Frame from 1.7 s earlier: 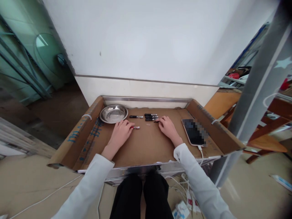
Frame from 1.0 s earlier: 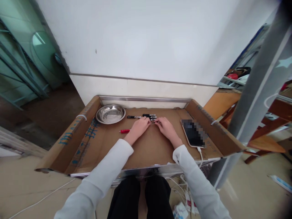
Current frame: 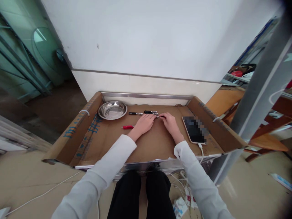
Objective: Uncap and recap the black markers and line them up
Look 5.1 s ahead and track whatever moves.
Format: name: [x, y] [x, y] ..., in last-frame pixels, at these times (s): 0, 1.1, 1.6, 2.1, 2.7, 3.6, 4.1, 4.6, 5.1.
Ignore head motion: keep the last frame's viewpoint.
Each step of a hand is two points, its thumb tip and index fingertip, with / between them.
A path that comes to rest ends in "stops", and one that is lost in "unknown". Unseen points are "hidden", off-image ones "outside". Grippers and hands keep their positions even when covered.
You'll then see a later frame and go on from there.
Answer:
black marker: [156, 116] [150, 113] [138, 116] [136, 113] stops
black marker: [152, 114] [152, 114] [152, 114] [150, 116] [152, 116] [151, 116] [157, 118] [155, 111] [150, 110]
left hand: [154, 121]/[157, 117] [149, 115]/[153, 112] [136, 117]/[139, 116] [144, 116]/[146, 116] [153, 123]/[151, 122] [149, 117]/[153, 115] [156, 120]/[157, 115] [154, 114]/[155, 111] [149, 112]/[151, 109]
right hand: [162, 117]/[159, 117] [158, 121]/[160, 106] [160, 119]/[155, 115] [155, 118]/[155, 117] [156, 118]/[155, 118] [155, 119]/[151, 118] [165, 116]/[162, 115] [162, 115]/[159, 113] [158, 118]/[160, 105]

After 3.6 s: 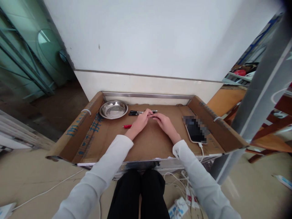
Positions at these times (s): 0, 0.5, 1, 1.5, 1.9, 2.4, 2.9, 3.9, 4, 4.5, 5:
black marker: [151, 116] [157, 117] [155, 111] [149, 109] [140, 118] [135, 118] stops
black marker: [153, 111] [153, 111] [153, 111] [153, 111] [153, 111] [151, 111] [152, 110] [150, 110] [150, 110] [145, 113] [159, 111]
left hand: [149, 116]/[153, 114] [157, 119]/[157, 115] [154, 114]/[156, 111] [149, 112]/[151, 108] [139, 118]/[141, 117] [147, 113]/[149, 114] [150, 114]/[151, 113] [154, 115]/[159, 111] [154, 115]/[159, 111] [154, 114]/[158, 112] [158, 113]/[162, 106]
right hand: [155, 119]/[151, 117] [165, 115]/[163, 114] [162, 114]/[159, 112] [158, 118]/[160, 104] [156, 119]/[154, 117] [157, 117]/[158, 117] [159, 116]/[160, 117] [159, 116]/[156, 115] [159, 116]/[157, 116] [165, 115]/[163, 115] [165, 114]/[162, 112]

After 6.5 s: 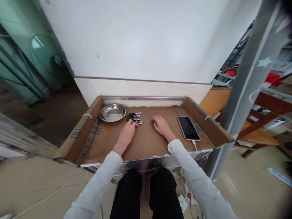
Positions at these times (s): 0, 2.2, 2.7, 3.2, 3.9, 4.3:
black marker: [135, 113] [135, 113] [135, 113] [142, 112] [152, 110] [152, 110]
black marker: [138, 123] [135, 117] stops
right hand: [155, 122]/[151, 122] [143, 113]/[140, 110] [142, 114]/[140, 114] [139, 113]/[139, 115] [156, 109]/[156, 111] [156, 111]/[154, 111]

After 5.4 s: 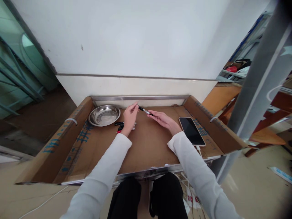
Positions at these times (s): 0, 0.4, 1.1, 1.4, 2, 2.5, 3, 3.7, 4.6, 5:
black marker: [144, 110] [140, 107] [144, 115] [145, 116] stops
black marker: [120, 123] [120, 123] [120, 123] [120, 123] [120, 123] [120, 123] [130, 124] [132, 126] [151, 108] [139, 106]
red marker: [120, 131] [120, 131] [120, 131] [120, 131] [120, 131] [120, 131] [120, 131] [127, 134] [130, 134] [131, 134]
left hand: [138, 106]/[138, 102] [134, 107]/[136, 105] [140, 117]/[144, 115] [146, 121]/[146, 118] [145, 118]/[145, 117] [138, 113]/[139, 112] [124, 124]/[129, 124] [127, 123]/[129, 121] [151, 105]/[151, 100] [134, 100]/[132, 97]
right hand: [153, 112]/[150, 112] [153, 114]/[151, 111] [147, 120]/[145, 119] [149, 121]/[146, 119] [153, 119]/[151, 117] [152, 117]/[151, 115] [143, 122]/[146, 121] [146, 120]/[144, 118] [152, 108]/[150, 108] [149, 112]/[145, 110]

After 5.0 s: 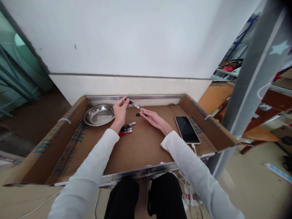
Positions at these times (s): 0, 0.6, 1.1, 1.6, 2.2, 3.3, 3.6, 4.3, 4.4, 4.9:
black marker: [134, 105] [141, 120] [146, 117] [145, 121] [147, 119] [145, 117] stops
left hand: [130, 99]/[128, 96] [138, 119]/[137, 118] [143, 118]/[142, 117] [140, 121]/[141, 120] [140, 121]/[140, 122] [140, 121]/[141, 121] [144, 113]/[145, 112] [140, 115]/[141, 116] [140, 114]/[141, 115] [144, 122]/[144, 122]
right hand: [145, 111]/[142, 110] [151, 107]/[150, 105] [149, 108]/[149, 105] [146, 119]/[144, 118] [145, 123]/[142, 123] [148, 122]/[147, 120] [149, 120]/[148, 118] stops

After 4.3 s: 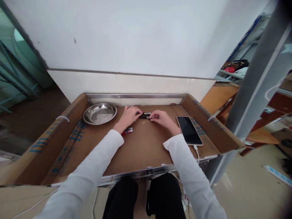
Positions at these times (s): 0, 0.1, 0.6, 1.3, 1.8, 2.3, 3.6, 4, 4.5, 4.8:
black marker: [146, 117] [145, 117] [146, 117] [139, 119] stops
black marker: hidden hidden hidden [128, 123] [130, 118] [140, 114] [136, 110] [146, 123] [141, 121] [141, 121]
left hand: [141, 114]/[142, 115] [141, 114]/[142, 114] [145, 122]/[145, 121] [132, 122]/[131, 121] [136, 120]/[136, 119] [135, 114]/[139, 109] [131, 111]/[133, 109] [140, 124]/[141, 125] [136, 121]/[138, 120] [131, 127]/[131, 126]
right hand: [151, 120]/[150, 119] [151, 120]/[150, 119] [151, 121]/[150, 119] [143, 122]/[143, 120] [138, 116]/[137, 115] [144, 114]/[141, 113] [155, 104]/[155, 103] [149, 110]/[147, 109] [143, 127]/[139, 128] [144, 126]/[143, 127]

